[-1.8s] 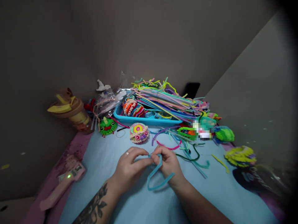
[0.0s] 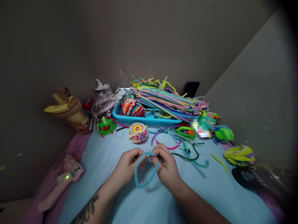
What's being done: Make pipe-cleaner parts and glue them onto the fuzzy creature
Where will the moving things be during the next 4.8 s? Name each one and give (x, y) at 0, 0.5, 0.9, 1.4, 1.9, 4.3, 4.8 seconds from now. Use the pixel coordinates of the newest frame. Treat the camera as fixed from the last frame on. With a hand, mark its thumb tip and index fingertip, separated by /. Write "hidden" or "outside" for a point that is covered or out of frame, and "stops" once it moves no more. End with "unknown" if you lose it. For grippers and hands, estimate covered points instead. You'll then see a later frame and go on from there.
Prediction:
light blue pipe cleaner: (147, 159) (144, 162) (144, 160) (150, 161) (153, 156) (143, 144) (138, 148)
left hand: (148, 156)/(145, 164) (150, 160)/(140, 169) (148, 159)/(142, 168) (148, 162)/(145, 166) (146, 165)/(143, 170) (135, 140)/(136, 143) (138, 144)/(138, 147)
right hand: (152, 156)/(152, 160) (148, 160)/(148, 162) (149, 157)/(151, 161) (151, 155)/(153, 157) (157, 150)/(158, 152) (141, 144)/(141, 145) (138, 145)/(140, 147)

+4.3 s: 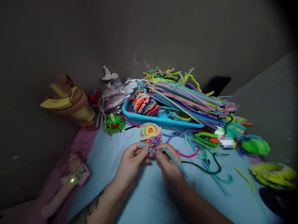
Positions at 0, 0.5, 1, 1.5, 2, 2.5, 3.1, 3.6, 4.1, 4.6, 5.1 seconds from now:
light blue pipe cleaner: (158, 151) (153, 156) (154, 154) (155, 150) (157, 155) (158, 154) (156, 151) stops
left hand: (150, 147)/(150, 149) (154, 152)/(152, 154) (158, 162)/(155, 159) (153, 153)/(148, 150) (155, 159)/(151, 157) (154, 158)/(151, 156) (146, 152)/(147, 150) (143, 159)/(151, 159) (150, 155)/(153, 149) (151, 154)/(151, 163) (151, 153)/(150, 160)
right hand: (155, 150)/(155, 150) (153, 153)/(154, 154) (155, 152)/(156, 152) (155, 152)/(155, 152) (156, 154)/(161, 151) (159, 151)/(162, 150) (157, 151)/(162, 147) (155, 151)/(162, 150) (158, 149)/(166, 152) (159, 150)/(170, 153) (156, 150)/(160, 151)

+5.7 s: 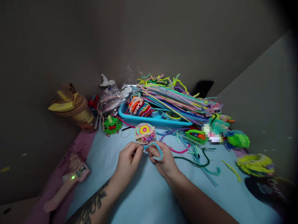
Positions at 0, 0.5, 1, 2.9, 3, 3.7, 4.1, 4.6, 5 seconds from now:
light blue pipe cleaner: (149, 147) (149, 147) (144, 153) (144, 151) (144, 151) (145, 153) (145, 153) (145, 151) (145, 150)
left hand: (142, 148)/(142, 154) (144, 150)/(144, 156) (141, 155)/(145, 149) (145, 145)/(145, 148) (146, 146)/(145, 151) (144, 149)/(145, 153) (144, 148)/(145, 152) (143, 149)/(144, 155) (143, 150)/(141, 155)

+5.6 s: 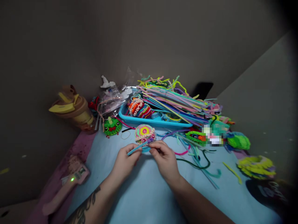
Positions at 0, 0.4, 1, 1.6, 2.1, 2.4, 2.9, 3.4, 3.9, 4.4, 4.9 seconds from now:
light blue pipe cleaner: (143, 148) (144, 149) (145, 162) (141, 156) (147, 156) (150, 154) (150, 159) (149, 150) (149, 148) (144, 150) (144, 149)
left hand: (141, 148)/(140, 156) (143, 149)/(141, 157) (143, 153)/(145, 155) (143, 150)/(144, 154) (153, 156)/(152, 164) (153, 156)/(152, 160) (152, 158)/(152, 154) (148, 157)/(150, 161) (143, 152)/(144, 144) (140, 146)/(140, 147) (141, 146)/(138, 147)
right hand: (151, 149)/(148, 147) (152, 149)/(150, 150) (148, 153)/(142, 148) (148, 151)/(146, 152) (152, 150)/(152, 153) (153, 150)/(154, 153) (152, 149)/(152, 152) (152, 148)/(151, 150) (152, 152)/(147, 153) (153, 151)/(152, 157) (154, 150)/(152, 155)

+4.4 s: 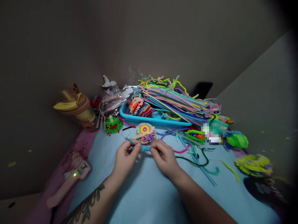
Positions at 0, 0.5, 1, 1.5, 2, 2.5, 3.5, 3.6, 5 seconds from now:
light blue pipe cleaner: (144, 147) (144, 146) (145, 144) (145, 145) (144, 145) (144, 149) (150, 147) (153, 148) (151, 150)
left hand: (140, 143)/(140, 144) (141, 143)/(139, 145) (143, 143)/(141, 145) (143, 144)/(139, 147) (141, 144)/(138, 146) (144, 149)/(142, 151) (146, 150)/(146, 153) (150, 154)/(149, 158) (147, 151)/(149, 154)
right hand: (153, 148)/(152, 154) (154, 148)/(152, 152) (155, 145)/(154, 148) (153, 145)/(154, 148) (150, 146)/(151, 149) (146, 150)/(144, 150) (154, 143)/(155, 143) (155, 143)/(156, 142) (152, 147)/(153, 148)

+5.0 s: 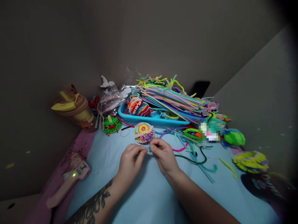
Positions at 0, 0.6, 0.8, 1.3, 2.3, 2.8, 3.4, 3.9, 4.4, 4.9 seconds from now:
right hand: (151, 146)/(152, 147) (151, 145)/(152, 143) (151, 143)/(152, 144) (151, 143)/(151, 146) (152, 141)/(152, 145) (153, 142)/(150, 140) (152, 144)/(152, 145) (152, 143)/(148, 139) (150, 143)/(151, 146) (151, 143)/(151, 148)

